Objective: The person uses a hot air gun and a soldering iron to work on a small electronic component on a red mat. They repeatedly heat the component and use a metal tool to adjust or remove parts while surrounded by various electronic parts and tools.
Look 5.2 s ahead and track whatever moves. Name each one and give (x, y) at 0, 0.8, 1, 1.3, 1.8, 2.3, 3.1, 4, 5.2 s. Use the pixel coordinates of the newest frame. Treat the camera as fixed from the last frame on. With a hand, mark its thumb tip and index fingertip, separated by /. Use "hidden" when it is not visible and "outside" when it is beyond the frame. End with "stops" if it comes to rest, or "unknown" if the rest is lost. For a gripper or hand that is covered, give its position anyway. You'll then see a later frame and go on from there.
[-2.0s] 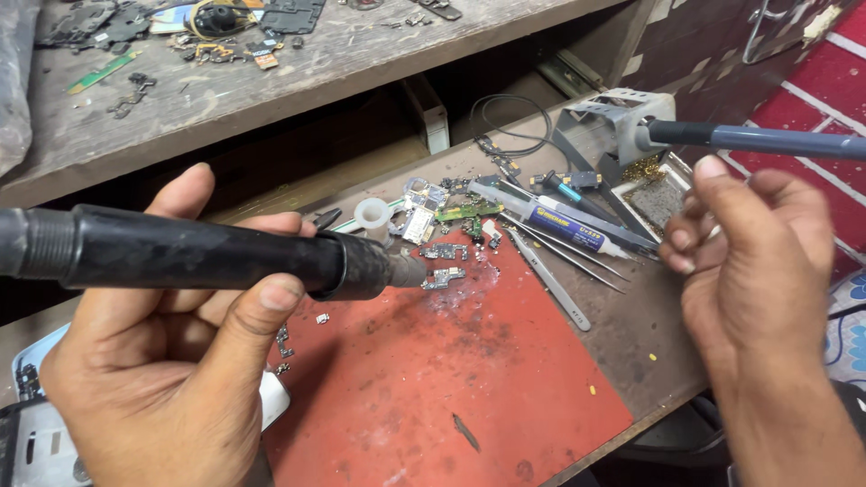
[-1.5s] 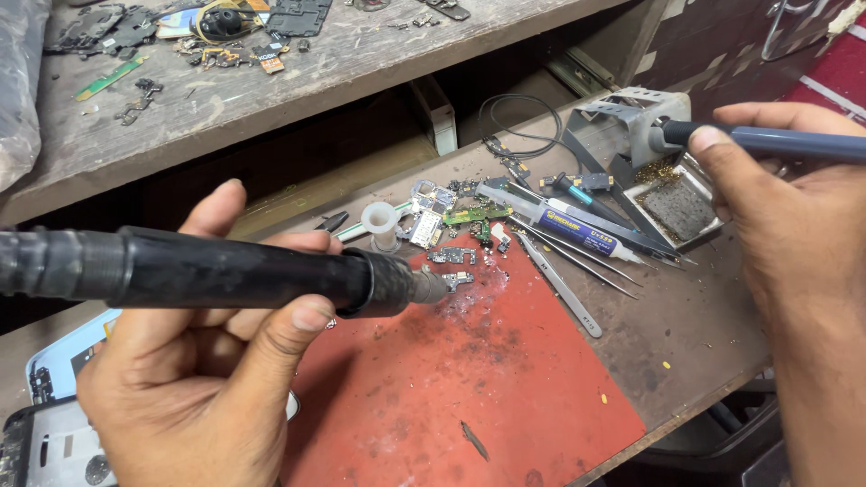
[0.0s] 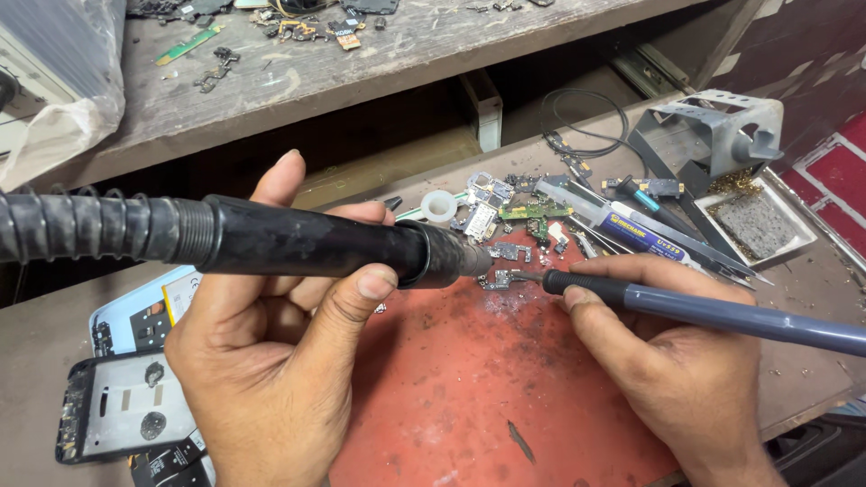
black hot air gun: (322, 246) (348, 253) (350, 253) (348, 254) (348, 254) (343, 253) stops
left hand: (379, 268)/(291, 170) (401, 275)/(320, 176) (401, 274)/(322, 175) (403, 276)/(322, 177) (403, 279)/(323, 178) (399, 276)/(320, 176) stops

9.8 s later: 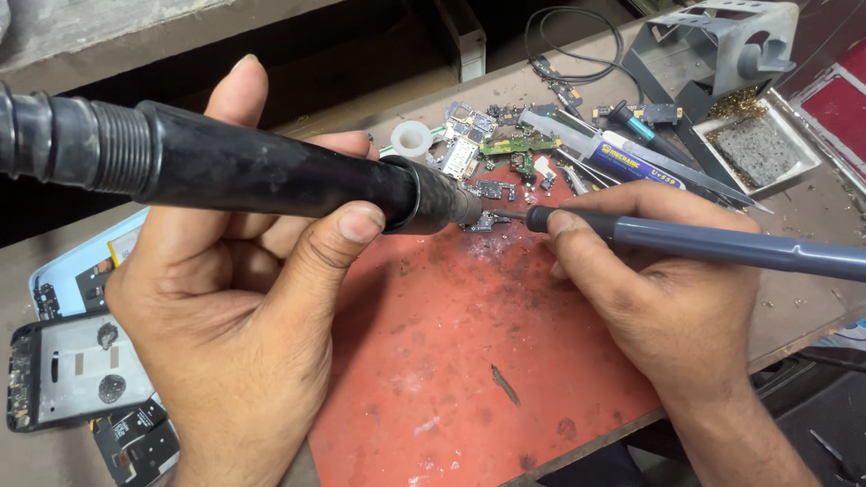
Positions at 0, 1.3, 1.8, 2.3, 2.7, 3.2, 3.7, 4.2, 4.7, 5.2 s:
black hot air gun: (277, 176) (276, 174) (270, 174) (246, 161) (239, 153) (247, 154) stops
left hand: (365, 205)/(249, 80) (364, 203)/(251, 76) (360, 206)/(244, 78) (324, 185)/(209, 69) (284, 167)/(217, 91) (274, 162)/(231, 110) (273, 162)/(223, 103) (276, 163)/(224, 102) stops

